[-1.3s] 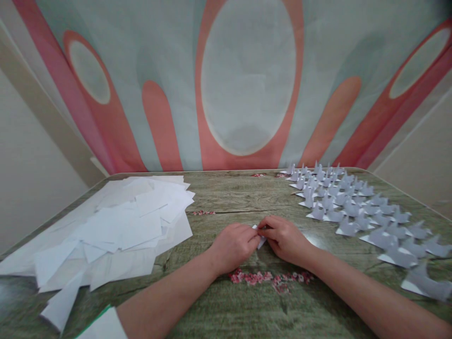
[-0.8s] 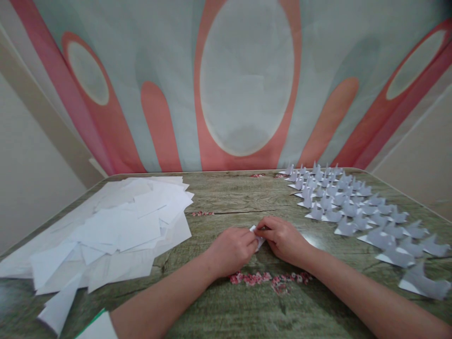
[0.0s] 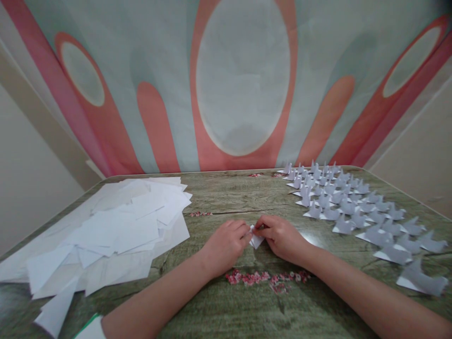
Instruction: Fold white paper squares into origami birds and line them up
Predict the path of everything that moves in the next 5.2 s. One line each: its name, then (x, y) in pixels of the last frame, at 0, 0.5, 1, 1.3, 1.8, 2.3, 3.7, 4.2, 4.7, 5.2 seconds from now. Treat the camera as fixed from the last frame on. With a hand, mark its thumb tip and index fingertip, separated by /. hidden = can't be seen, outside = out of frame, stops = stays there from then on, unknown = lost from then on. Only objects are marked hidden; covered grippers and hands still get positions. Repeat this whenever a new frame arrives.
small folded white paper: (256, 238) (255, 238) (255, 239) (253, 239) (255, 239) (257, 235) (251, 222) stops
left hand: (248, 243)/(255, 237) (248, 257)/(260, 245) (236, 256)/(255, 238) (231, 252)/(256, 220) (237, 252)/(259, 223) (250, 238)/(255, 229) (246, 227)/(247, 225) stops
right hand: (261, 233)/(253, 237) (261, 234)/(253, 238) (262, 237)/(254, 237) (262, 243)/(253, 235) (281, 263)/(252, 251) (261, 229)/(264, 229) (261, 227)/(253, 225) (254, 233)/(250, 234) (263, 219)/(258, 216) (262, 219)/(259, 216)

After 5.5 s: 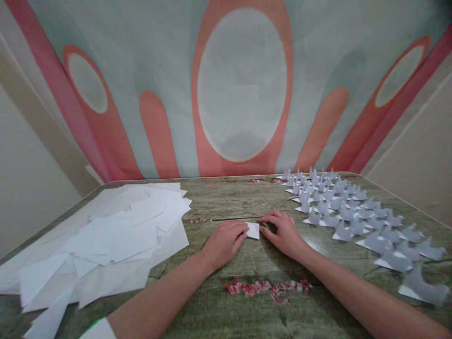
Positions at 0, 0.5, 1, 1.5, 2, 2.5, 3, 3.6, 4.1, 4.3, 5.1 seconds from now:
small folded white paper: (253, 230) (248, 233) (246, 229) (243, 228) (242, 229) (242, 233) (242, 236) stops
left hand: (247, 236)/(251, 232) (249, 243)/(253, 231) (249, 240)/(251, 224) (245, 237)/(247, 216) (246, 236)/(244, 213) (240, 233)/(243, 216) (238, 232)/(243, 223) (239, 231)/(243, 223) (238, 232)/(243, 223) (238, 233)/(243, 223) (243, 231)/(247, 228)
right hand: (262, 228)/(259, 224) (257, 234)/(251, 229) (255, 232)/(253, 219) (252, 227)/(251, 211) (250, 227)/(247, 225) (247, 227)/(247, 229) (255, 232)/(244, 230) (249, 232)/(241, 231) (244, 232)/(242, 231) stops

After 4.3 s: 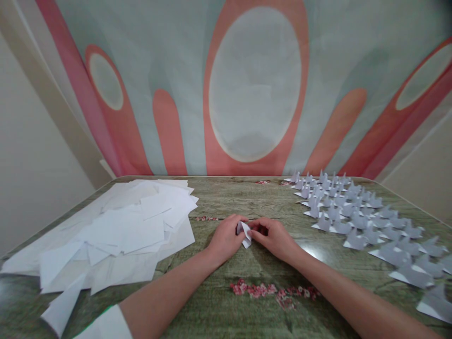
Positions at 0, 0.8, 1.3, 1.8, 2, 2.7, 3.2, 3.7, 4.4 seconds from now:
left hand: (244, 233)/(249, 224) (250, 232)/(254, 229) (251, 233)/(254, 230) (248, 233)/(253, 232) (251, 236)/(252, 232) (248, 237)/(252, 230) (249, 237)/(252, 231) (243, 237)/(251, 234) (247, 238)/(250, 236)
right hand: (250, 233)/(248, 230) (251, 232)/(246, 232) (254, 233)/(248, 233) (253, 232)/(249, 236) (253, 232)/(248, 235) (253, 232)/(250, 237) (252, 233)/(248, 232) (255, 234)/(250, 235) (255, 236)/(254, 238)

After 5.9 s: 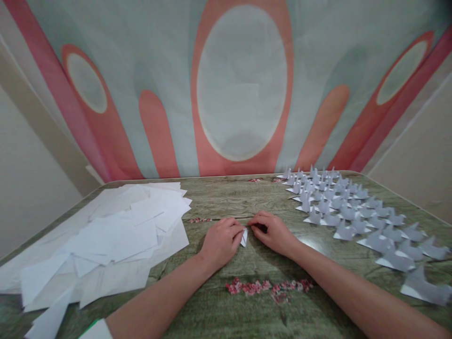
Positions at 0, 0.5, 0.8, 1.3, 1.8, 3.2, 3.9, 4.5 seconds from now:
left hand: (242, 232)/(247, 233) (239, 234)/(248, 232) (239, 232)/(248, 230) (243, 228)/(243, 234) (239, 229)/(242, 234) (240, 232)/(243, 234) (237, 235)/(244, 231) (234, 235)/(236, 229)
right hand: (256, 228)/(248, 228) (253, 230)/(248, 230) (252, 229)/(247, 230) (251, 229)/(246, 231) (250, 229)/(247, 231) (249, 231)/(245, 233) (249, 238)/(244, 226) (247, 240)/(245, 220)

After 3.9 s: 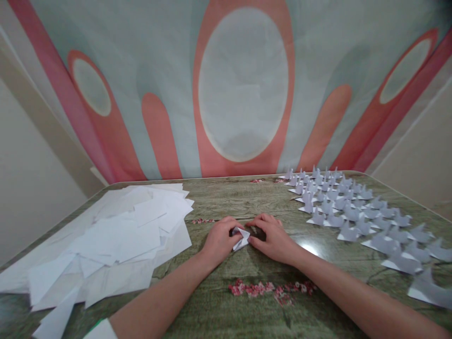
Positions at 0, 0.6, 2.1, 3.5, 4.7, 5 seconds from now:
left hand: (239, 236)/(246, 232) (236, 236)/(238, 230) (248, 241)/(244, 241) (245, 239)/(244, 242) (243, 236)/(252, 237) (242, 240)/(250, 240)

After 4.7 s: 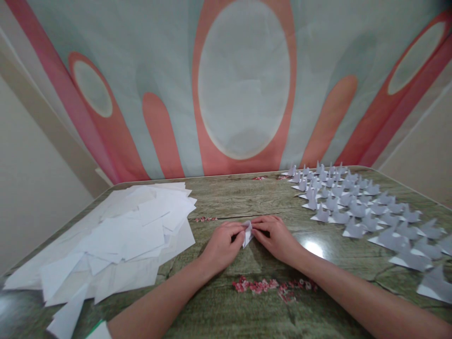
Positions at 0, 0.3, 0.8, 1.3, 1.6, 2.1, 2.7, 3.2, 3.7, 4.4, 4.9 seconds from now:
small folded white paper: (247, 234) (247, 237) (247, 237) (248, 240) (246, 239) (245, 238) (246, 240) stops
right hand: (254, 230)/(245, 229) (253, 232)/(246, 232) (253, 234)/(250, 238) (257, 233)/(249, 234) (256, 233)/(250, 235) (254, 234)/(249, 234) (252, 235)/(248, 234) (252, 234)/(247, 234) (253, 236)/(247, 237) stops

